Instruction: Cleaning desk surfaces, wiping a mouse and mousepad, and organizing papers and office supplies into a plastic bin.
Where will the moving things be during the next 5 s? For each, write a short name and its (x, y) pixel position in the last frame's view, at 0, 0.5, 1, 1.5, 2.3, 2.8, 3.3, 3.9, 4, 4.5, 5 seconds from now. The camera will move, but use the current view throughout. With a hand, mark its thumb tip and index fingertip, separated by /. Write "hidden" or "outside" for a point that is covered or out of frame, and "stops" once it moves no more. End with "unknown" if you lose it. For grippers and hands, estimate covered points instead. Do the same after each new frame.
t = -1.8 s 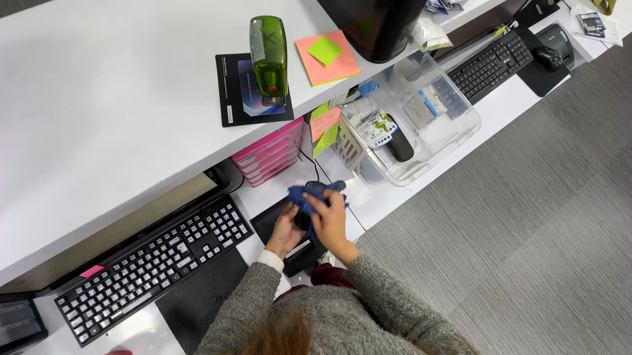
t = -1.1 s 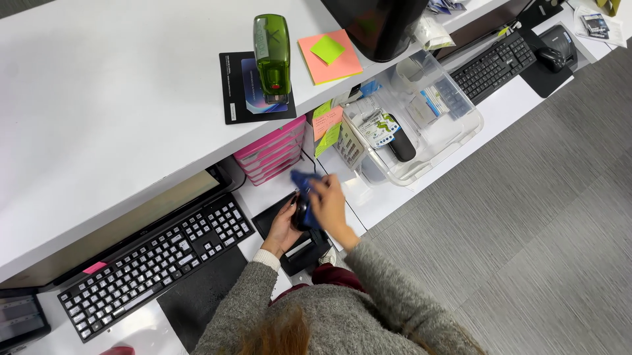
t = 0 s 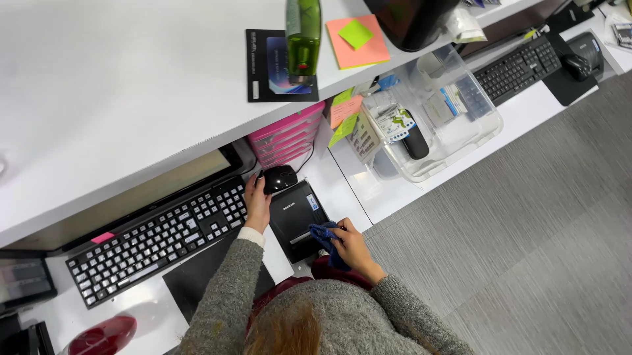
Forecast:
blue cleaning cloth: (327, 240) (330, 209) (323, 198) (319, 197) (317, 203) (313, 203) (309, 201) (308, 205) (321, 200) (315, 177) (334, 191)
pink mini drawer unit: (286, 137) (286, 137) (286, 137) (283, 135) (280, 137) (278, 140) (279, 142) (268, 131) stops
left hand: (260, 177)/(258, 172) (251, 201)/(252, 195) (246, 209)/(253, 206) (274, 148)/(255, 140) (261, 159)/(239, 151) (259, 160)/(239, 150) (261, 158)/(246, 153) (262, 180)/(226, 157) (256, 206)/(239, 186) (244, 265)/(239, 252) (256, 256)/(253, 244)
right hand: (332, 239)/(328, 229) (324, 185)/(319, 163) (314, 168)/(311, 155) (314, 165)/(313, 147) (315, 175)/(317, 148) (309, 176)/(310, 149) (303, 169)/(308, 157) (311, 183)/(313, 171) (327, 177)/(329, 166) (318, 168)/(321, 150) (333, 194)/(334, 171)

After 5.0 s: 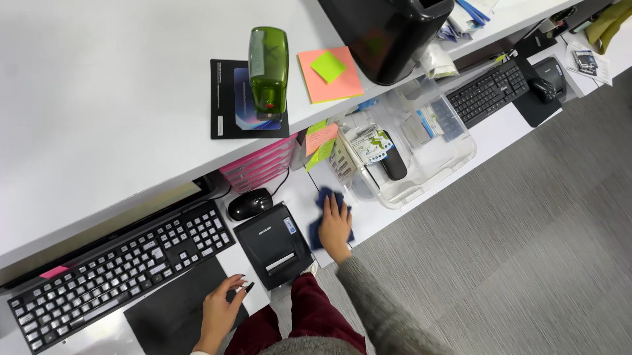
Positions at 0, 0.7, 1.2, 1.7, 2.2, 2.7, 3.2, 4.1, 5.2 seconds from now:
blue cleaning cloth: (326, 217) (318, 241) (321, 236) (355, 252) (398, 293) (359, 272) (356, 265) (360, 277) (410, 259)
black mousepad: (182, 312) (182, 312) (183, 321) (333, 258) (357, 247) (338, 235) (326, 224) (335, 206) (389, 202)
left hand: (243, 290)/(239, 275) (220, 335)/(208, 297) (198, 342)/(221, 311) (308, 279)/(328, 255) (327, 265)/(345, 256) (294, 245)/(309, 231) (291, 254)/(304, 229) (292, 234)/(311, 211) (403, 227)/(409, 201)
right hand: (325, 220)/(327, 197) (317, 249)/(307, 227) (326, 242)/(316, 222) (354, 258)/(343, 245) (401, 275)/(394, 262) (356, 243)/(350, 248) (356, 237)/(356, 228) (345, 259)/(355, 223) (414, 242)/(417, 250)

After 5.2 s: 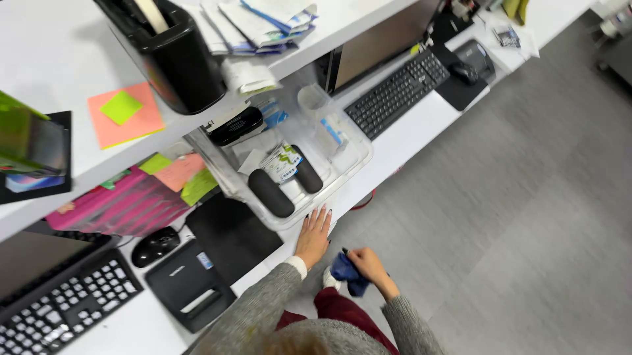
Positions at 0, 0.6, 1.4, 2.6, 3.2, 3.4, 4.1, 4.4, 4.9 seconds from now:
blue cleaning cloth: (349, 272) (394, 192) (383, 142) stops
clear plastic bin: (291, 153) (291, 153) (291, 153) (291, 153) (291, 153) (291, 153) (303, 161) (303, 165) (307, 166)
white paper sleeve: (321, 212) (342, 193) (334, 151) (326, 156) (325, 164) (318, 172) (314, 197) (317, 202) (387, 110)
green self-inking stamp: (28, 138) (28, 138) (28, 138) (28, 138) outside (29, 98) stops
black card with blue picture: (35, 168) (35, 168) (35, 168) (35, 168) (22, 148) (50, 141) stops
pink sticky note pad with green note: (125, 114) (125, 114) (125, 114) (125, 114) (125, 114) (133, 111) (138, 104) stops
left hand: (328, 241)/(329, 212) (337, 212)/(340, 198) (327, 187)/(323, 165) (70, 151)/outside (68, 120)/outside (152, 136)/(91, 123) (267, 212)/(222, 203) (276, 225)/(238, 209) (282, 218)/(252, 203)
right hand: (349, 254)/(355, 262) (405, 175)/(406, 174) (345, 155)/(337, 160) (334, 152)/(320, 141) (331, 162)/(322, 150) (328, 170)/(318, 159) (318, 206)/(331, 209) (322, 215)/(332, 214) (395, 131)/(392, 119)

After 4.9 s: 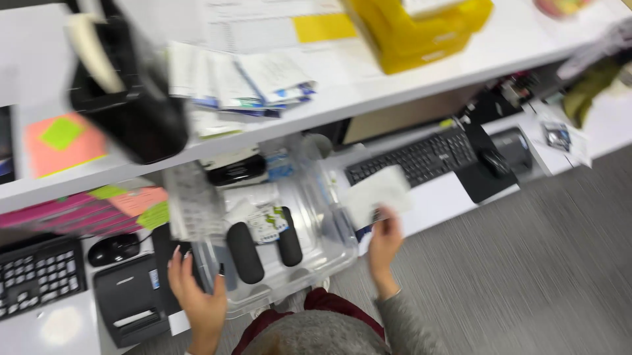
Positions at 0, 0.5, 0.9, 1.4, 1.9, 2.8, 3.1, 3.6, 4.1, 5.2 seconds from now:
clear plastic bin: (272, 227) (286, 226) stops
white paper sleeve: (376, 195) (366, 217) (375, 220) stops
bagged eyeglasses with colorful card: hidden hidden hidden (284, 177) (211, 243) outside outside stops
green and white lens packets: (267, 224) (267, 224) (267, 224) (267, 224) (267, 224) (267, 224) (267, 224) (267, 224) (289, 225) (329, 223)
white paper receipt: hidden hidden hidden hidden hidden hidden hidden (264, 196) (264, 196) (267, 180)
left hand: (219, 277)/(188, 255) (284, 200)/(281, 187) (251, 169)/(248, 160) (275, 194)/(282, 180) (200, 284)/(122, 286) outside outside (263, 223)/(262, 206) (281, 232)/(282, 207) (269, 207)/(258, 195)
right hand: (380, 218)/(381, 206) (380, 221)/(377, 214) (409, 235)/(410, 226) (358, 198)/(345, 192) (255, 227)/(243, 221) (171, 304)/(164, 290) (218, 284)/(213, 271) (326, 236)/(319, 226) (364, 221)/(356, 216) (340, 230)/(347, 204)

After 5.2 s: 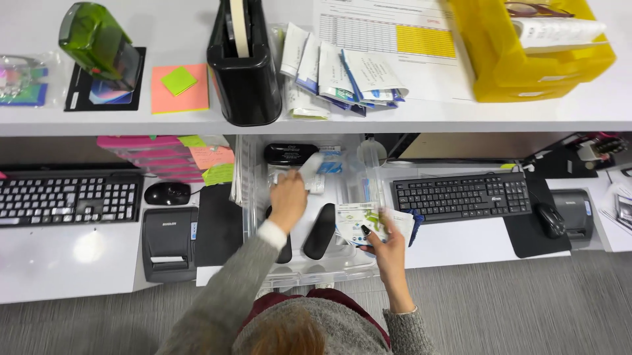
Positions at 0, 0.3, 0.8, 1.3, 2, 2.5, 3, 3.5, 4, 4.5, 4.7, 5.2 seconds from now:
glossy black wired mouse: (167, 193) (167, 193) (167, 193) (167, 193) (167, 193) (167, 193) (167, 193) (184, 194) (183, 197) (229, 227) (233, 226) (234, 234)
green and white lens packets: (358, 223) (355, 210) (297, 213) (274, 232) outside outside outside stops
white paper receipt: (309, 168) (344, 202) (300, 231) (293, 231) (298, 228) (283, 245) (250, 250) (226, 303) (215, 308) (233, 315) (245, 312) (236, 303)
left hand: (305, 193)/(298, 180) (323, 258)/(331, 235) (283, 218)/(263, 176) (254, 206)/(282, 194) outside outside (87, 177)/(82, 168) (176, 205)/(174, 181) (184, 213)/(173, 184) (245, 243)/(230, 210) (243, 244)/(222, 212) (242, 253)/(219, 224)
right hand: (368, 232)/(381, 210) (363, 210)/(354, 207) (315, 217)/(310, 209) (305, 218)/(297, 214) (312, 232)/(305, 229) (296, 245)/(290, 242) (261, 245)/(254, 242) (225, 273)/(226, 285) (218, 280)/(215, 291) (239, 288)/(236, 300) (250, 286)/(248, 298) (231, 273)/(228, 279)

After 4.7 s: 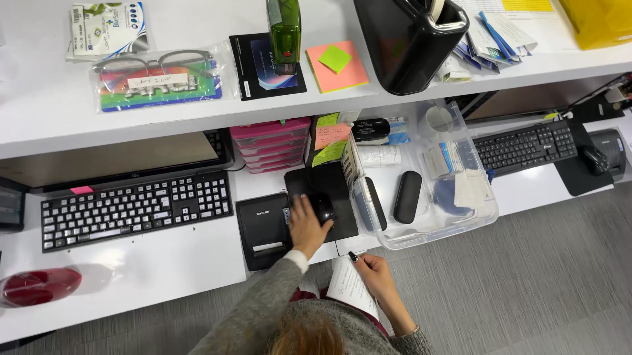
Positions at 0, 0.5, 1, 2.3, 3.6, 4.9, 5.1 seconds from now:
white paper receipt: (352, 285) (346, 277) (344, 284) (327, 276) (337, 271) (309, 265) (320, 263)
small translucent drawer: hidden (280, 169) (279, 172) (276, 191) (262, 203) stops
black and blue lens packet: hidden hidden hidden (283, 177) (293, 185) (292, 199) (312, 197)
left hand: (331, 224)/(303, 197) (330, 233)/(297, 211) (283, 170)/(283, 166) (275, 217)/(283, 218) (282, 184)/(282, 185) (272, 203)/(270, 189) (293, 201)/(290, 182)
right hand: (355, 259)/(355, 271) (341, 249)/(336, 255) (343, 254)/(337, 260) (327, 247)/(321, 252) (336, 240)/(330, 244) (300, 229)/(303, 209) (321, 222)/(334, 191)

